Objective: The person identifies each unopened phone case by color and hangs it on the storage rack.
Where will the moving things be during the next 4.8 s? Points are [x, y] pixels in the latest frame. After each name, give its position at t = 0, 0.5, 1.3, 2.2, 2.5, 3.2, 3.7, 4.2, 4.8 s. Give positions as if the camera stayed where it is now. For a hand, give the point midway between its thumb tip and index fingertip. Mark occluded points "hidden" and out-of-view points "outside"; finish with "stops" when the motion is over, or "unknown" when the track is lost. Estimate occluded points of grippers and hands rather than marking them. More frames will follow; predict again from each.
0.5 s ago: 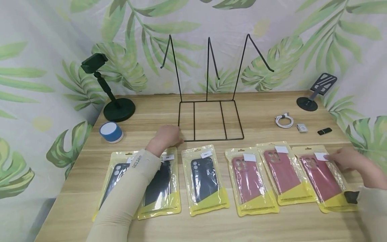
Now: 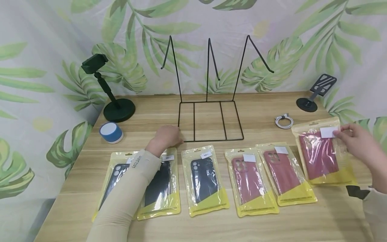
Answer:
red phone case in yellow packaging: [322, 155] [299, 125] [259, 98] [246, 69] [243, 65] stops
right hand: [326, 132] [309, 109] [272, 82] [255, 55] [253, 55] [259, 104] [270, 144] [274, 147] [278, 134]

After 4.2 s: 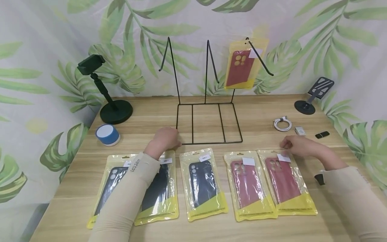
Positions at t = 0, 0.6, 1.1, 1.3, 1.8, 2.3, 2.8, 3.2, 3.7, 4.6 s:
red phone case in yellow packaging: [285, 182] [284, 170] [279, 132] [272, 116] [260, 99] [249, 80] [245, 72] stops
right hand: [273, 150] [277, 137] [283, 110] [282, 91] [269, 72] [258, 56] [251, 46] [254, 43] [264, 73] [241, 145]

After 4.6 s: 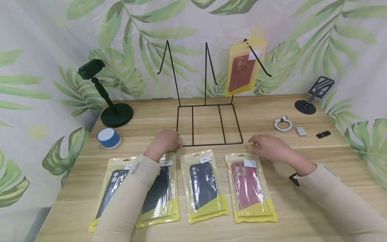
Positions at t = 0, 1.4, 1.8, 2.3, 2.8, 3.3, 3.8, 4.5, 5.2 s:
red phone case in yellow packaging: [249, 186] [251, 161] [262, 126] [259, 105] [251, 91] [245, 79] [243, 74] stops
right hand: [241, 146] [257, 133] [274, 102] [274, 77] [261, 66] [255, 55] [254, 49] [239, 117] [230, 134]

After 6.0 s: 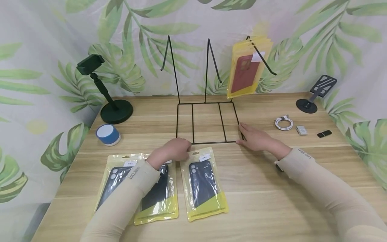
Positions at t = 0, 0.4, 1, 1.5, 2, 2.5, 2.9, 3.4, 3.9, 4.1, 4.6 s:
black phone case in yellow packaging: [203, 183] [202, 173] [211, 142] [218, 115] [216, 102] [214, 88] [213, 83] [211, 76] [210, 72] stops
left hand: [179, 155] [185, 142] [196, 122] [201, 87] [201, 75] [198, 62] [197, 55] [195, 51] [193, 48] [189, 48] [188, 91]

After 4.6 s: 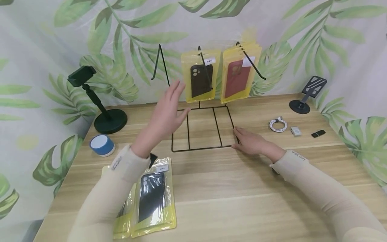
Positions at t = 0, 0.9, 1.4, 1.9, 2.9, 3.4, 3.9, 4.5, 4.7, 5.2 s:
black phone case in yellow packaging: [152, 196] [152, 196] [152, 196] [153, 195] [180, 167] [205, 136] [212, 118] [206, 104] [205, 101] [204, 91]
left hand: [180, 97] [139, 162] [135, 163] [137, 163] [161, 138] [183, 108] [191, 90] [187, 77] [187, 74] [186, 65]

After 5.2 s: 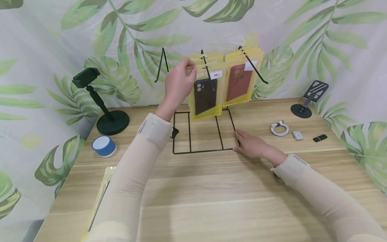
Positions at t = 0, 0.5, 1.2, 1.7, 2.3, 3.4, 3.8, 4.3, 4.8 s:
black phone case in yellow packaging: [206, 93] [205, 87] stops
black phone case in yellow packaging: [103, 200] [103, 200] [103, 200] [103, 200] [103, 200] [108, 208] [108, 206] [122, 196] [134, 195]
left hand: [189, 68] [187, 63] [179, 72] [170, 107] [142, 151] [110, 170] [110, 166] [121, 154] [133, 147]

